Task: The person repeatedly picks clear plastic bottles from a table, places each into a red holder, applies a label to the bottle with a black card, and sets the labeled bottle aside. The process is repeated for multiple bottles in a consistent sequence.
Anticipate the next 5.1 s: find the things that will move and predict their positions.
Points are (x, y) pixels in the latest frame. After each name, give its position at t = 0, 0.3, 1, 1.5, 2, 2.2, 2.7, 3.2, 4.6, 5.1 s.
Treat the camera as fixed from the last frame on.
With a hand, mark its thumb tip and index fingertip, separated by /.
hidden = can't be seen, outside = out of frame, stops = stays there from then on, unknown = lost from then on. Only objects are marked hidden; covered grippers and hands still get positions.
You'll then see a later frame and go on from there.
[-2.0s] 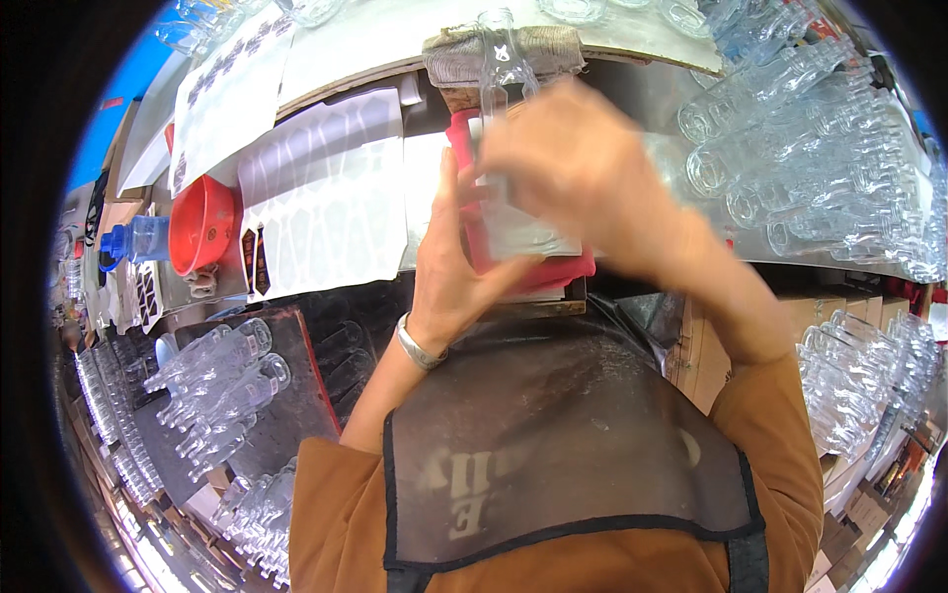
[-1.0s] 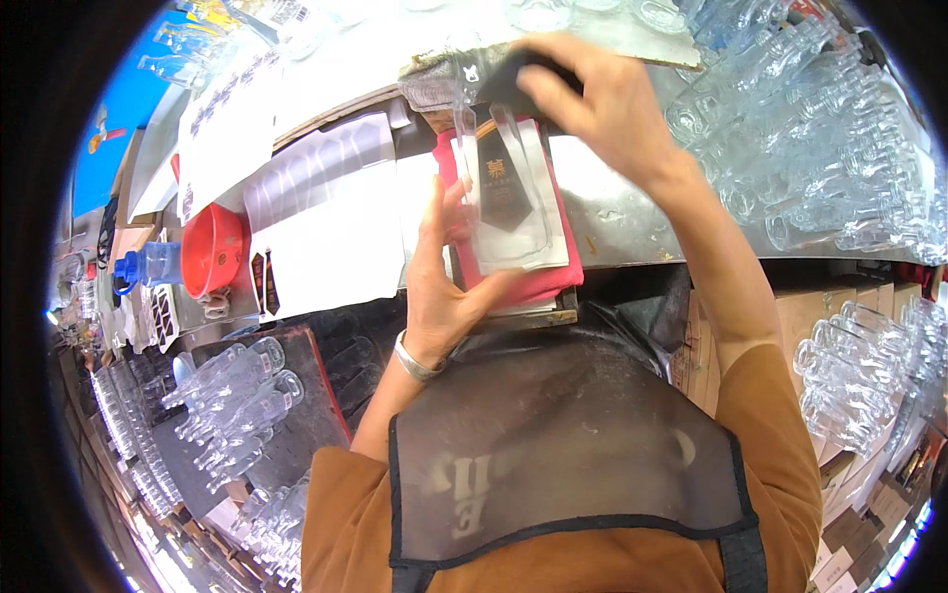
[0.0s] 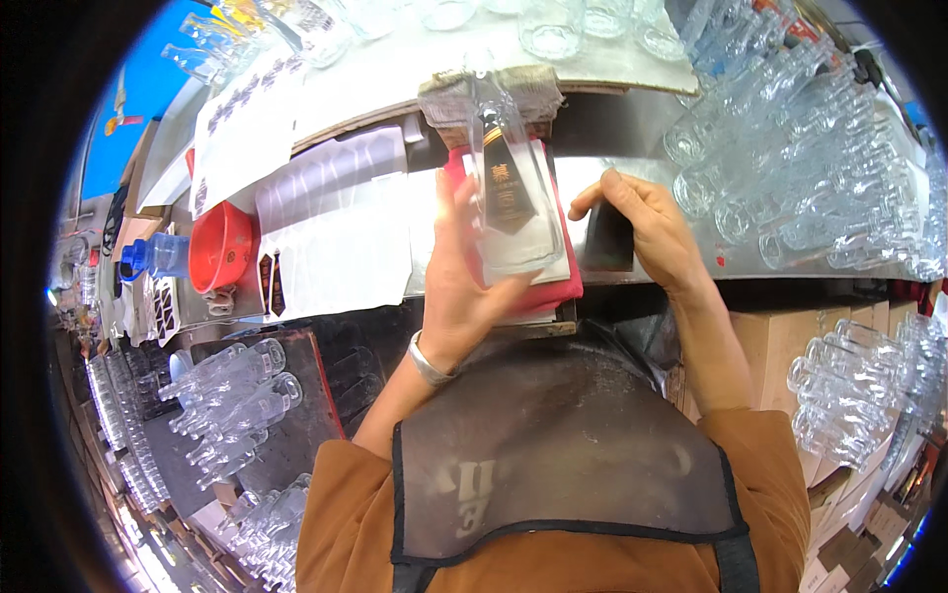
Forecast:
black squeegee card: (609, 237) (602, 309) (616, 272) hidden hidden hidden (629, 280) (587, 180) hidden (550, 106)
clear barcode label: hidden hidden (268, 97) (276, 160) (509, 173) (499, 175) (509, 189) stops
left hand: (533, 267)/(452, 170) (528, 265)/(469, 181) (295, 112)/(272, 102) (271, 176)/(269, 163) (527, 253)/(526, 192) (511, 224)/(517, 176) (504, 201)/(497, 143) (509, 204)/(503, 147) (540, 267)/(430, 174) (521, 271)/(432, 176)
right hand: (590, 189)/(560, 212) (558, 236)/(553, 206) (594, 208)/(594, 184) (553, 271)/(553, 198) (544, 264)/(548, 196) (548, 259)/(546, 191) (608, 211)/(594, 185) (591, 174)/(585, 138) (475, 171)/(465, 156) (542, 152)/(526, 130)

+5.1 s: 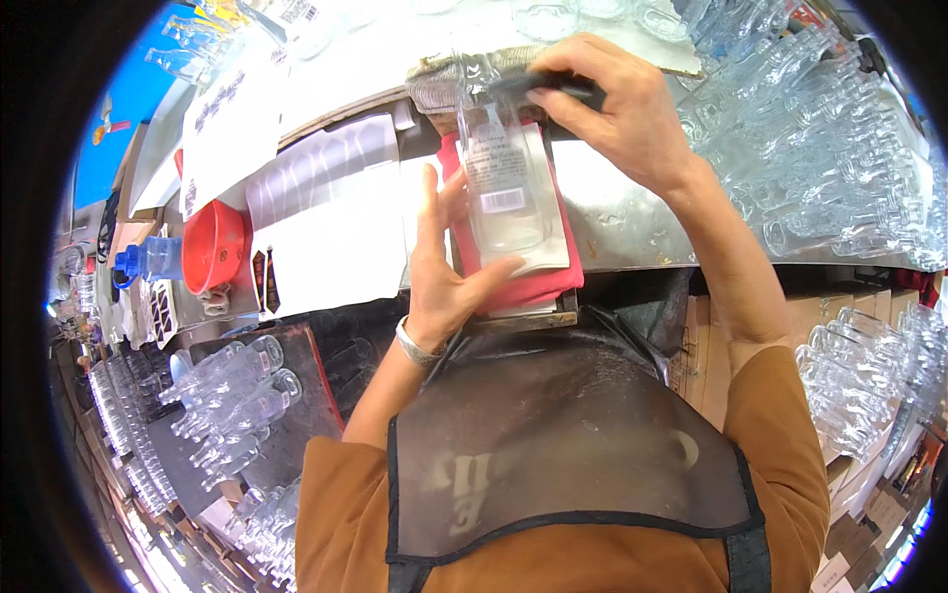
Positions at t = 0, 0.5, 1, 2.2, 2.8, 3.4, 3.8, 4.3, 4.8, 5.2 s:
black squeegee card: (545, 89) (512, 147) (526, 133) outside (582, 300) (587, 289) (627, 268) (628, 269) (625, 261) (630, 275)
clear bottle: outside outside outside outside (495, 155) (503, 173) (501, 163) stops
black tie-shaped label: (271, 285) (271, 285) (271, 285) (271, 285) (271, 285) (271, 285) (271, 285) (256, 307) (279, 195) (347, 223)
left hand: (518, 261)/(423, 166) (522, 261)/(435, 165) (430, 68)/(417, 36) unknown
right hand: (538, 137)/(521, 116) (520, 115)/(507, 86) (529, 166)/(516, 144) unknown

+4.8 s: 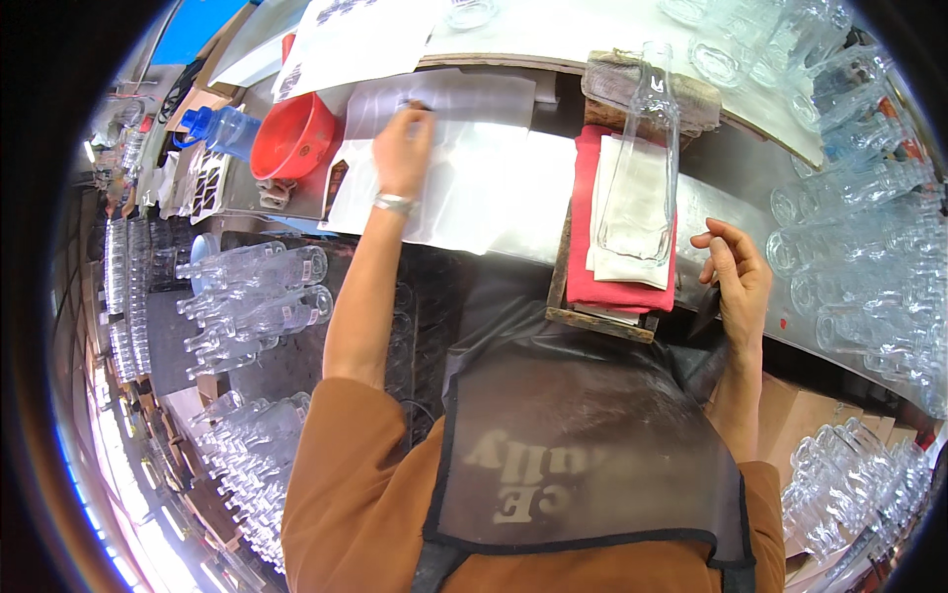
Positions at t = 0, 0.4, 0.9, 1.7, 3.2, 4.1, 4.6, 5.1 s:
black squeegee card: (707, 304) (708, 317) (699, 305) (680, 282) (679, 295) (678, 297) (706, 264) (698, 97)
black tie-shaped label: (416, 107) (510, 160) (572, 159) (690, 171) (675, 190) (687, 176) (681, 183) (673, 184)
left hand: (426, 126)/(420, 126) (475, 176)/(474, 177) (654, 143)/(652, 133) (647, 177)/(653, 115) (627, 204)/(606, 147) (644, 179)/(658, 125) stops
right hand: (714, 241)/(706, 224) (714, 249)/(705, 230) (642, 275)/(672, 212) (649, 205)/(671, 151) (658, 212)/(664, 177) (657, 219)/(665, 175) (710, 186)/(691, 172) (704, 95)/(690, 59)

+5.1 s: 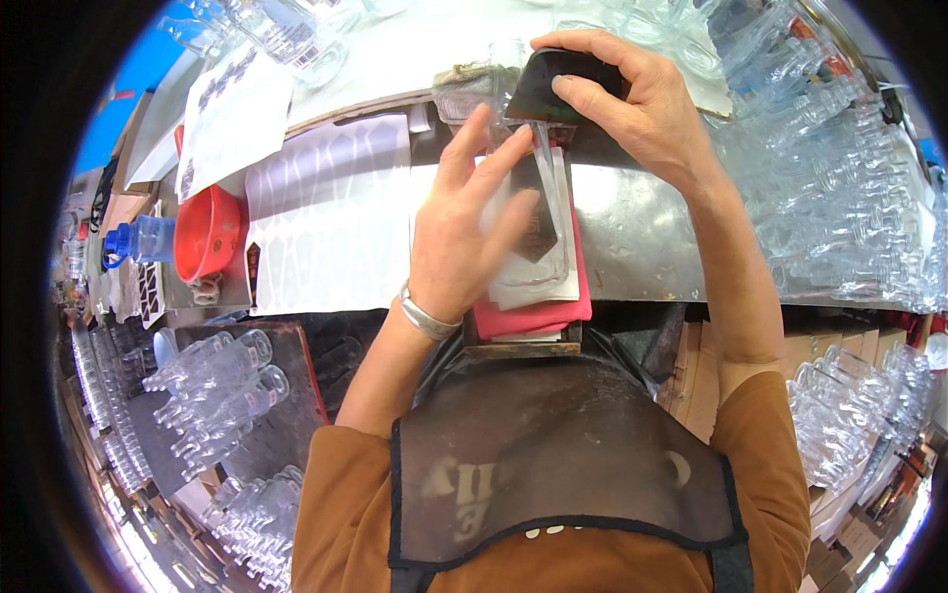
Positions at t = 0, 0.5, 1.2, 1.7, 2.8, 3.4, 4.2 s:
black squeegee card: (560, 86) (549, 88) (535, 93) (548, 108) (569, 140) (593, 254) (591, 90)
left hand: (528, 194)/(527, 133) (527, 194)/(527, 133) (531, 196)/(465, 114) (531, 198)/(447, 103) (519, 290)/(447, 174) (502, 288)/(451, 179) (493, 214)/(462, 145)
right hand: (565, 81)/(542, 45) (549, 77)/(522, 45) (541, 72)/(517, 37) (561, 90)/(550, 52) (547, 164)/(530, 137) (597, 276)/(578, 260) (600, 87)/(597, 55)

